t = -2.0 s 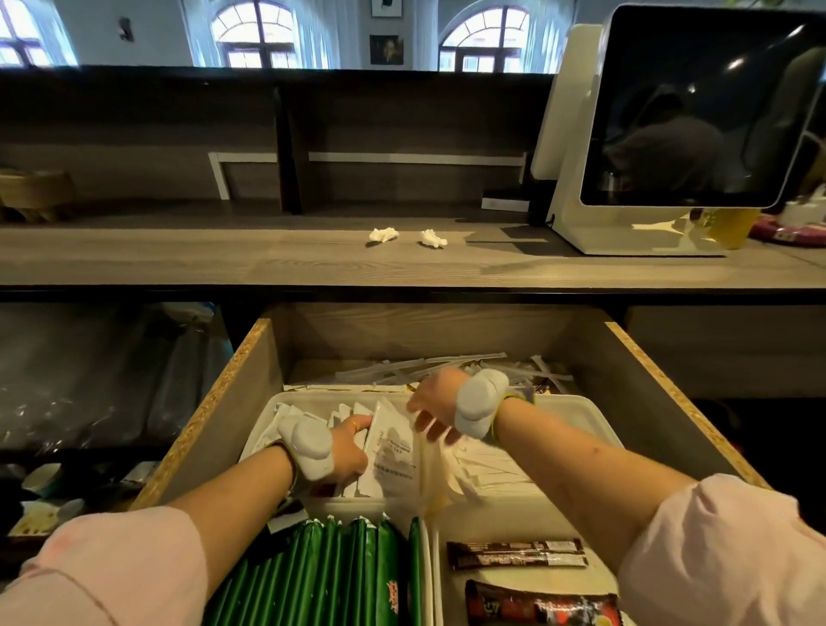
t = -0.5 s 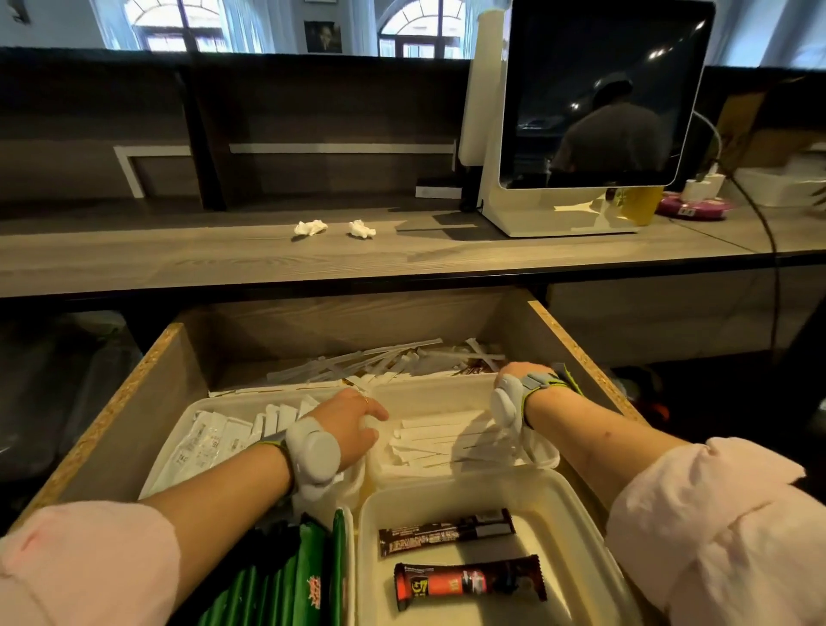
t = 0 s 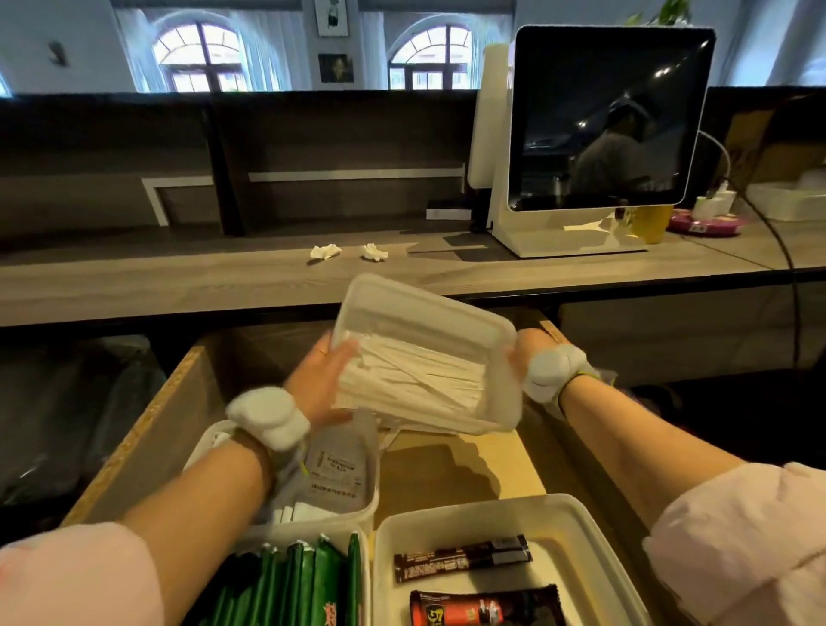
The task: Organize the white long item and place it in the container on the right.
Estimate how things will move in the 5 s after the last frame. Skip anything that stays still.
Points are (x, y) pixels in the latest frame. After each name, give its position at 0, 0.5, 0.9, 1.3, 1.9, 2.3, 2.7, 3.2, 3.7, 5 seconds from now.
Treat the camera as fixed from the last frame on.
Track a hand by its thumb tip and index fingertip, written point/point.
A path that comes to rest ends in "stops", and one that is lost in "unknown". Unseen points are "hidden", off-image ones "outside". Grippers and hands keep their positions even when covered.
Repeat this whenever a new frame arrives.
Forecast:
translucent plastic tub of wrapped stirrers: (426, 358) (242, 382) (210, 416) (173, 415) stops
large bundle of white wrapped stirrers: hidden (448, 408) (448, 408) (448, 408) (448, 408) (402, 404) (419, 423) (417, 415) (432, 371) (449, 404)
left hand: (360, 341)/(357, 335) (176, 288)/(181, 308) (134, 355)/(127, 350) (259, 316)/(247, 281) (361, 383)/(364, 372) (357, 373)/(365, 366) (356, 373)/(369, 368) (356, 372)/(368, 368) (396, 378)/(393, 358) (465, 417)/(450, 408)
right hand: (509, 356)/(507, 370) (321, 409)/(322, 412) (303, 444)/(298, 439) (326, 413)/(323, 411) (424, 424)/(399, 376) (407, 428)/(408, 401) (434, 452)/(436, 417) (438, 441)/(446, 437) (425, 362)/(426, 375) (426, 322)/(431, 319)

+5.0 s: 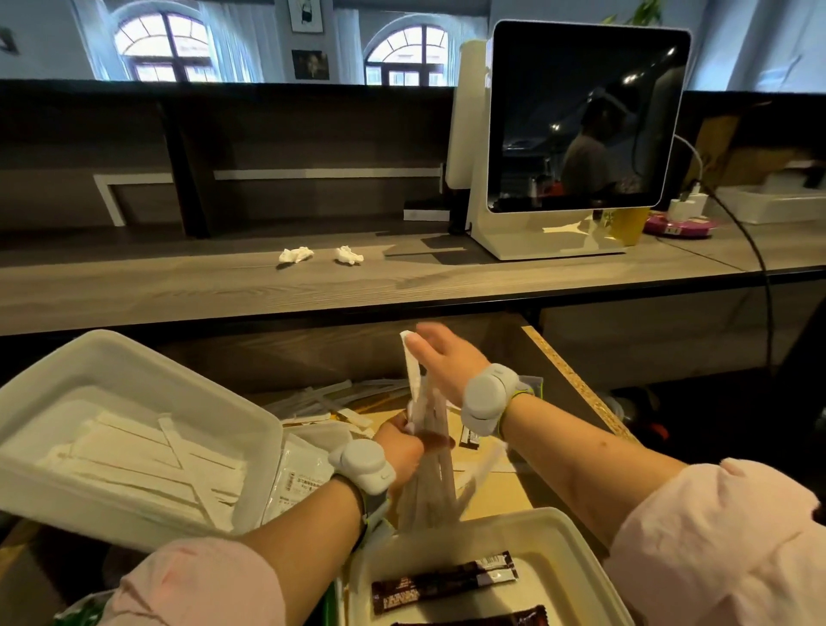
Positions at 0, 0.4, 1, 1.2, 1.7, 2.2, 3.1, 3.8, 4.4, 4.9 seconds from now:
large bundle of white wrapped stirrers: (429, 432) (435, 465) (391, 444) (384, 442) (372, 440) (386, 441) (365, 419) (178, 365) (181, 435) (169, 452)
few white wrapped stirrers: hidden hidden (445, 512) (445, 512) (445, 478) (407, 447) hidden hidden hidden hidden
right hand: (403, 332)/(409, 328) (397, 380)/(388, 411) (464, 476)/(459, 451) (472, 476)/(461, 453) (469, 489)/(473, 475) (393, 440)/(394, 449) (404, 363)/(389, 377) (194, 426)/(213, 385) (207, 475)/(225, 457) (199, 467)/(216, 448)

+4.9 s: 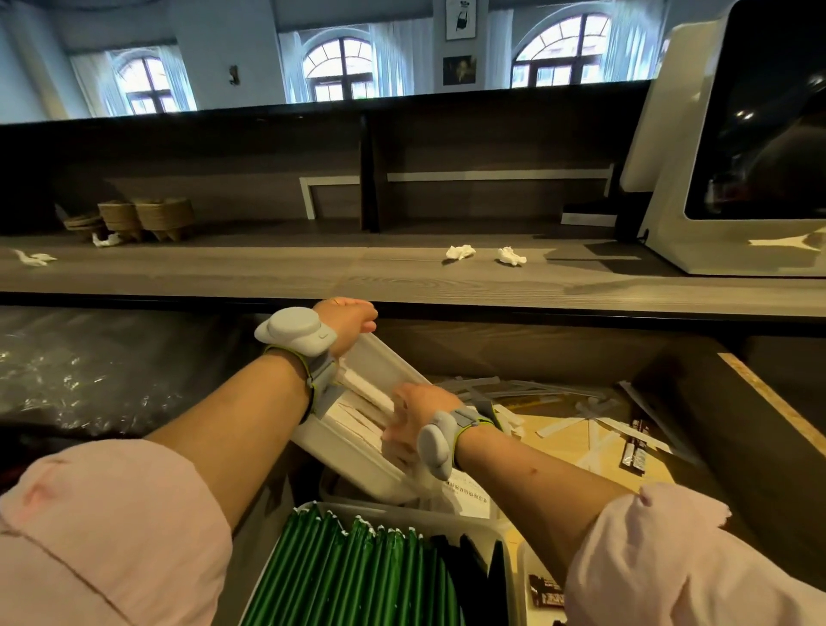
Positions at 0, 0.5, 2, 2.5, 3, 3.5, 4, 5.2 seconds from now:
small bundle of white wrapped stirrers: (587, 432) (587, 432) (540, 405) (550, 418) (598, 426) (553, 414) (514, 416) (529, 432)
yellow coffee stick sachet: hidden hidden hidden (539, 415) (539, 415) (539, 415) (539, 415) (570, 428)
brown coffee stick sachet: (635, 447) (635, 447) hidden hidden (648, 463) (575, 441) (531, 466) (542, 473)
left hand: (370, 313)/(371, 311) (378, 308)/(378, 311) (498, 367)/(507, 356) (505, 376)/(517, 369) (536, 382)/(516, 388) (549, 387)/(549, 403) (488, 383)/(513, 404) (534, 410)/(523, 398)
right hand: (385, 427)/(396, 414) (397, 416)/(403, 412) (519, 430)/(528, 406) (567, 448)/(568, 449) (580, 430)/(580, 437) (529, 416)/(520, 418) (537, 447)/(537, 462) (554, 415)/(548, 430)

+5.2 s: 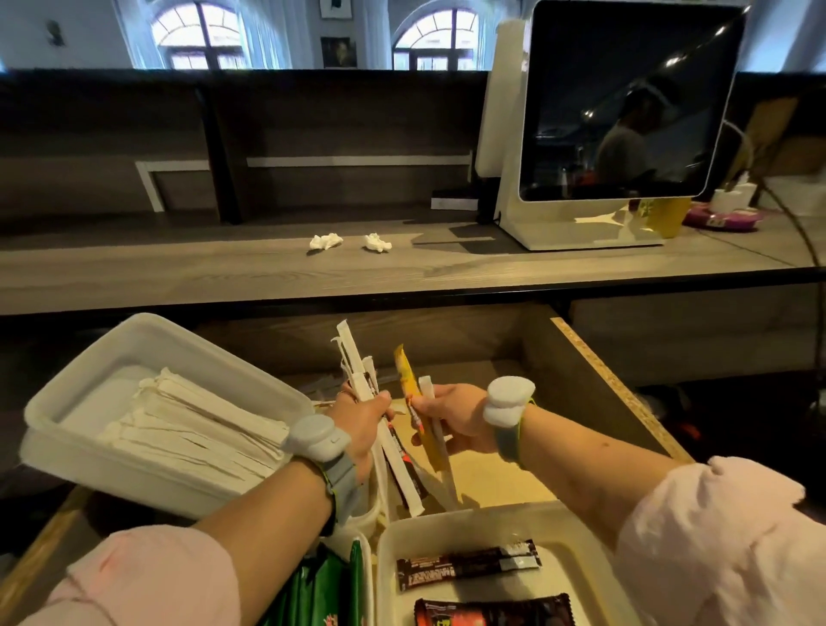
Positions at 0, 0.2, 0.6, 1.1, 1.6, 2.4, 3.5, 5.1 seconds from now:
small bundle of white wrapped stirrers: (377, 419) (373, 417) (428, 415) (431, 445) (424, 431) (406, 440) (415, 451) (421, 427)
yellow coffee stick sachet: (421, 407) (396, 408) (447, 389) (442, 407) (431, 385) (474, 343) (462, 610) (462, 610)
brown coffee stick sachet: (403, 454) (403, 475) (449, 482) (458, 495) (445, 489) (399, 500) (441, 425) outside
left hand: (393, 394)/(384, 384) (404, 385)/(394, 401) (452, 405)/(443, 381) (479, 431)/(423, 401) (446, 458)/(444, 448) (446, 428)/(441, 435) (431, 424)/(454, 423) (460, 414)/(448, 428)
right hand: (410, 396)/(405, 411) (393, 399)/(380, 417) (443, 381)/(421, 403) (447, 365)/(421, 418) (442, 373)/(433, 409) (493, 274)/(491, 297) (430, 390)/(430, 384) (411, 346)/(396, 357)

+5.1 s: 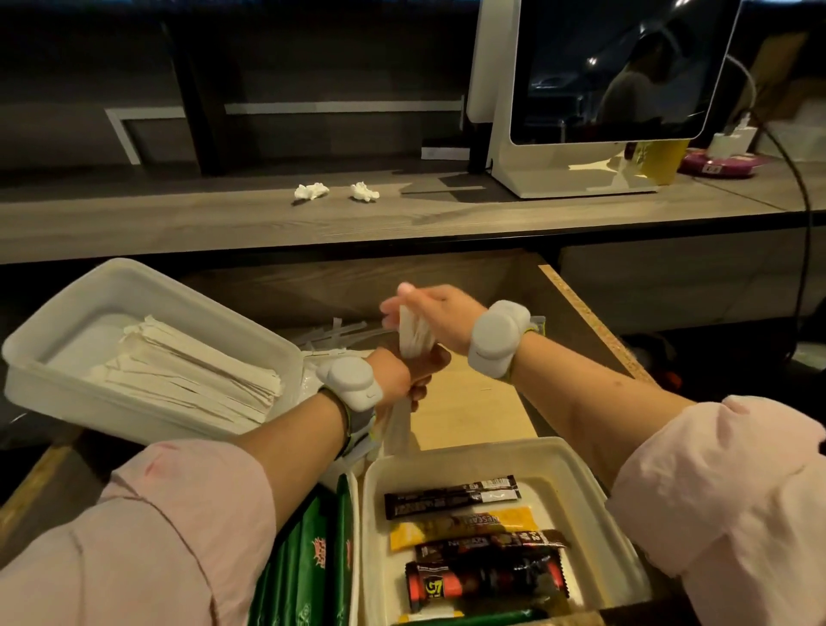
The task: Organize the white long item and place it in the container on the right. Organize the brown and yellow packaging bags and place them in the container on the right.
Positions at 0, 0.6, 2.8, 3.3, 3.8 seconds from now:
small bundle of white wrapped stirrers: (408, 368) (253, 288) hidden hidden hidden
green drink sachet: (484, 618) hidden hidden (340, 476) (319, 537)
left hand: (447, 356)/(434, 368) (256, 248)/(270, 269) (351, 511)/(360, 516) unknown
right hand: (396, 287)/(383, 301) (266, 338)/(259, 348) unknown

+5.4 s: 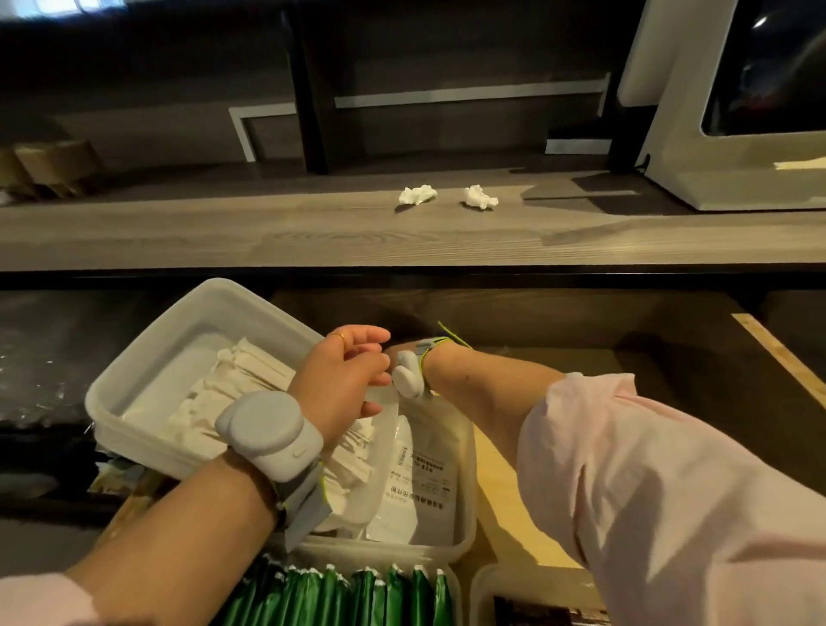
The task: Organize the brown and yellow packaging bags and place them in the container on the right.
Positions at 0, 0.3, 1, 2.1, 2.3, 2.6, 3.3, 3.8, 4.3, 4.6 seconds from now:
loose bundle of white wrapped stirrers: hidden (411, 380) (558, 389) (540, 431) (538, 426) (533, 431) (518, 418) (517, 420) (512, 414) (511, 416)
second yellow coffee stick sachet: hidden hidden (502, 327) (536, 368) (540, 356) (576, 303) outside stops
few loose white wrapped stirrers: hidden hidden hidden (719, 542) (719, 542) (719, 542) (719, 542) (719, 542) (629, 472) (646, 494)
left hand: (381, 345)/(387, 324) (382, 346)/(390, 333) (492, 392)/(490, 381) (570, 425)/(559, 396) (573, 425)/(549, 392) (547, 426)/(542, 403) (533, 402)/(545, 393) (531, 392)/(545, 391) (524, 388)/(532, 380) (523, 390)/(533, 382)

